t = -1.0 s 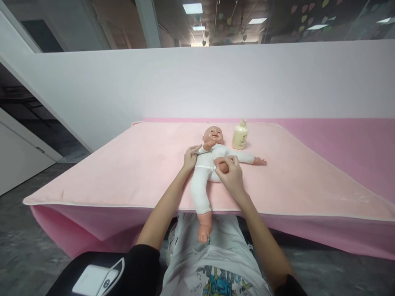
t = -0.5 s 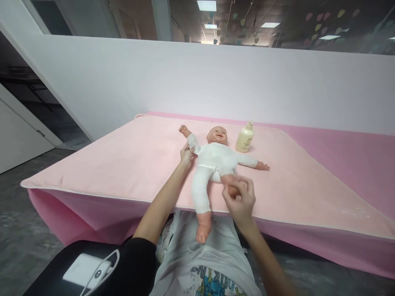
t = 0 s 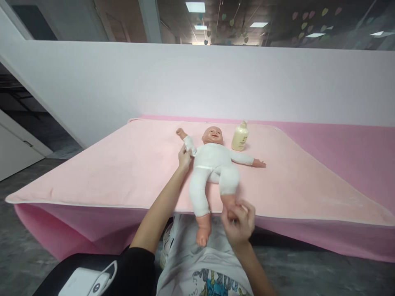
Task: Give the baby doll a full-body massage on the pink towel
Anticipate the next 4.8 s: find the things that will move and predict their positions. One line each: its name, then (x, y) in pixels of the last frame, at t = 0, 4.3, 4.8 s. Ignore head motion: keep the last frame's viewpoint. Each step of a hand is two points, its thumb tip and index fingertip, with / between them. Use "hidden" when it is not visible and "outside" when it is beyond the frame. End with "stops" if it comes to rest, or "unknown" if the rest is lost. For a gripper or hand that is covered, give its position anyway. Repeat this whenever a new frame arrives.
right hand: (228, 204)/(228, 203) (230, 147)/(227, 147) (231, 148)/(229, 147)

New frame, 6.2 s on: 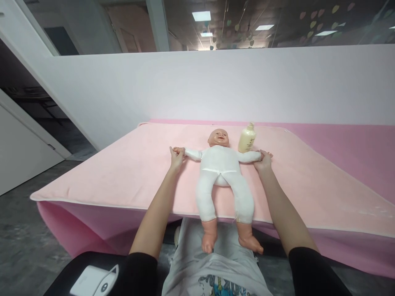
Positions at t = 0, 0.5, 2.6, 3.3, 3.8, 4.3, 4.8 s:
left hand: (184, 148)/(177, 145) (185, 151)/(180, 143) (185, 152)/(179, 143) (187, 153)/(178, 144) (187, 151)/(186, 146) stops

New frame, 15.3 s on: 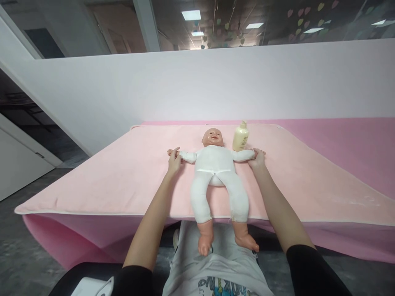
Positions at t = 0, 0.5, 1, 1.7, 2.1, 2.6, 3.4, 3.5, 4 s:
right hand: (253, 150)/(259, 152) (253, 149)/(258, 151) (245, 148)/(244, 148) (239, 147)/(238, 147) (233, 150)/(234, 150) (259, 145)/(261, 149) (265, 146)/(259, 149) (269, 149)/(260, 150) (253, 148)/(257, 151)

